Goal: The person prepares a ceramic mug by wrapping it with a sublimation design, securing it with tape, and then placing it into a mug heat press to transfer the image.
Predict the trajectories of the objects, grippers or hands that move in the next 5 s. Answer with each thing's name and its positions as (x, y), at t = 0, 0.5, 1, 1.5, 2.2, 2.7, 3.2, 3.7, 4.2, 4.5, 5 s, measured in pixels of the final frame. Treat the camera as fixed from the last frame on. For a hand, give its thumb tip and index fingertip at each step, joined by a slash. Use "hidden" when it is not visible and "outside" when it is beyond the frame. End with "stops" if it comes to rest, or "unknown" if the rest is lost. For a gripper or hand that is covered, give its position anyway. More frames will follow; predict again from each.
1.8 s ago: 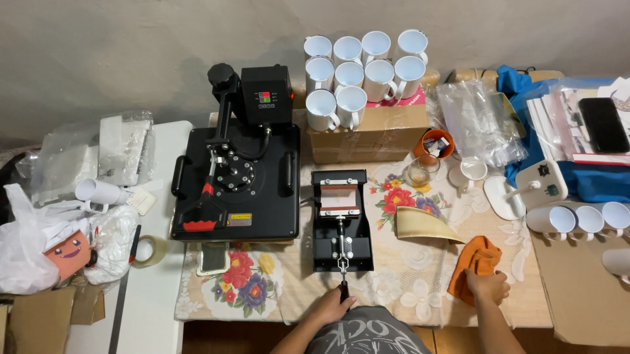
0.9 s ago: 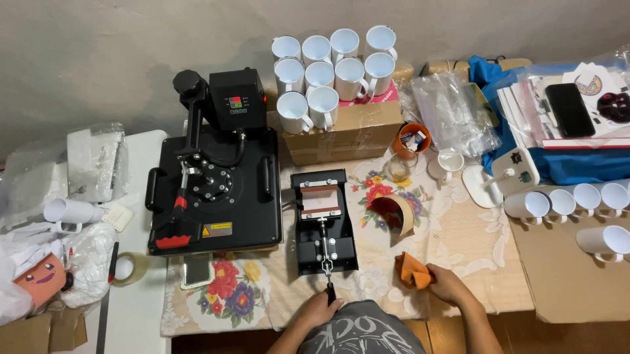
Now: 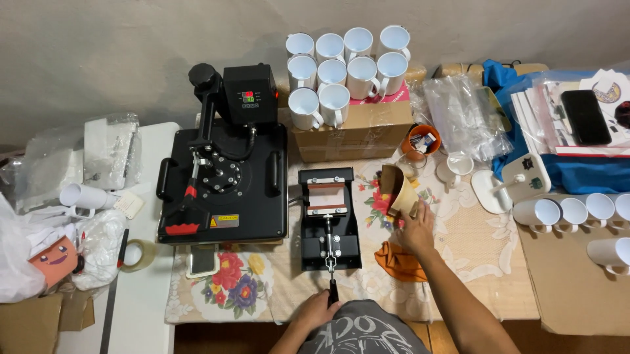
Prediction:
tan wrap sheet: (399, 192) (392, 182) (389, 179) (394, 197) (320, 262) (312, 274) (317, 235) (326, 211) (312, 254) (320, 248) (320, 247)
white ceramic mug: (334, 103) (334, 103) (334, 103) (334, 103) (334, 103) (338, 103) (347, 184) (326, 222) stops
left hand: (342, 303)/(333, 300) (339, 309)/(331, 307) (334, 315)/(325, 315) (347, 307)/(340, 305) (309, 264)/(313, 263) (300, 274)/(303, 265) (297, 232)/(288, 226) (300, 214)/(317, 200) (337, 264)/(312, 204) (332, 236)/(314, 203) (314, 218)/(321, 212)
right hand: (397, 230)/(400, 211) (378, 208)/(389, 177) (380, 193)/(398, 187) (410, 219)/(403, 197) (359, 188)/(362, 177) (342, 120)/(346, 121) (371, 202)/(372, 198) (355, 230)/(355, 232) (355, 234)/(351, 228) (353, 233)/(348, 224) (347, 240)/(346, 232)

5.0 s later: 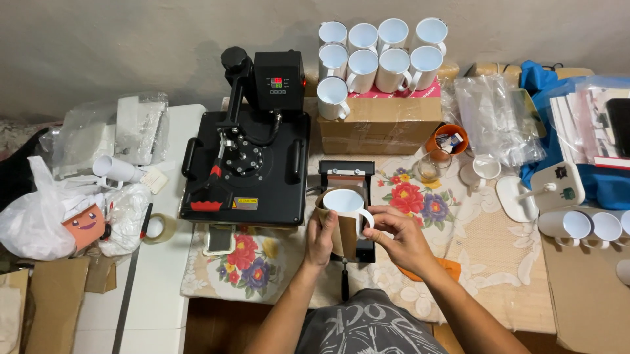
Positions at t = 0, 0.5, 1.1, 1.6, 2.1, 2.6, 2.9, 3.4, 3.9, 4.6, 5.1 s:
tan wrap sheet: (341, 232) (344, 232) (345, 231) (346, 232) (346, 231) (344, 233) (342, 233) (349, 236) (346, 241) (348, 259) (343, 257)
white ceramic mug: (344, 210) (344, 213) (343, 215) (342, 215) (341, 214) (341, 213) (342, 213) (348, 217) (344, 226) (349, 240) (343, 237)
left hand: (333, 206)/(340, 202) (333, 210)/(336, 194) (333, 216)/(333, 204) (332, 220)/(330, 203) (329, 223)/(327, 205) (333, 232)/(327, 201) (341, 237)/(327, 200) (359, 250)/(337, 199) (364, 252)/(353, 206) (368, 262)/(353, 220) (362, 261)/(345, 220)
right hand: (364, 232)/(364, 224) (363, 235)/(362, 227) (357, 239)/(365, 229) (356, 237)/(366, 230) (352, 242)/(365, 231) (354, 238)/(366, 225) (357, 236)/(368, 231) (365, 240)/(377, 232) (361, 249)/(372, 237) (367, 257)/(372, 246) (361, 256)/(369, 249)

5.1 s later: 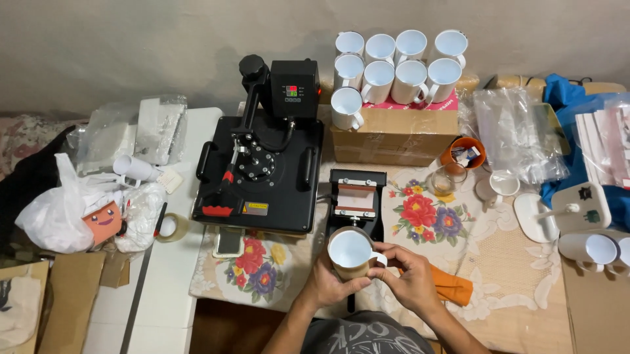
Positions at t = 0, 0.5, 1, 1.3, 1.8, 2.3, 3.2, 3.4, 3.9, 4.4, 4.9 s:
tan wrap sheet: (350, 272) (351, 271) (372, 282) (385, 271) (414, 229) (399, 210) (389, 207) (388, 207) (383, 206) (373, 205) (362, 205)
white ceramic mug: (350, 253) (354, 254) (377, 266) (389, 256) (412, 219) (401, 208) (392, 204) (390, 204) (385, 203) (376, 202) (364, 202)
left hand: (370, 278)/(354, 234) (322, 136)/(297, 119) (324, 123)/(300, 102) (317, 119)/(293, 102) (343, 270)/(333, 261) (364, 296)/(353, 291) (366, 298)/(353, 288) (366, 298)/(353, 288) (365, 298)/(353, 289) (364, 298)/(354, 291) (365, 299)/(354, 294)
right hand: (369, 272)/(377, 264) (360, 275)/(370, 277) (381, 289)/(391, 291) (393, 278)/(403, 279) (418, 233)/(430, 230) (406, 218)/(407, 210) (398, 210)/(397, 208) (403, 210)/(395, 205) (393, 207)/(391, 206) (376, 211)/(380, 202) (363, 210)/(373, 203)

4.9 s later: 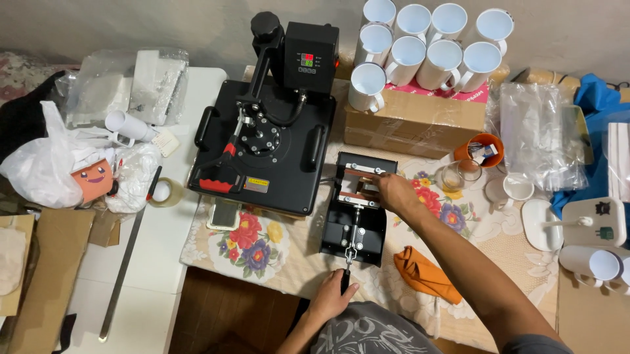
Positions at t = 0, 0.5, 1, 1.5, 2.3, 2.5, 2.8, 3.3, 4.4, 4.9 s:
orange cloth: (426, 275) (426, 275) (426, 275) (426, 275) (420, 276) (407, 265) (370, 264) (350, 248) stops
tan wrap sheet: (367, 190) (353, 188) (352, 186) (360, 177) stops
white ceramic mug: (370, 187) (357, 184) (355, 183) (360, 177) stops
black mug press lever: (345, 281) (345, 282) (343, 284) (348, 272) (362, 206) (361, 206) (362, 203) stops
left hand: (358, 285)/(348, 278) (358, 285)/(347, 283) (355, 290)/(346, 285) (361, 289)/(347, 262) (370, 196)/(361, 190) (373, 197)/(364, 190) (376, 191)/(369, 193) (368, 184)/(364, 200) stops
right hand: (368, 195)/(379, 189) (366, 185)/(370, 190) (362, 185)/(364, 184) (387, 191)/(395, 174) (415, 277)/(418, 271) (396, 257)/(402, 243) (352, 268)/(375, 221) (354, 235)/(359, 233) (357, 241)/(359, 234) (356, 247)/(360, 233)

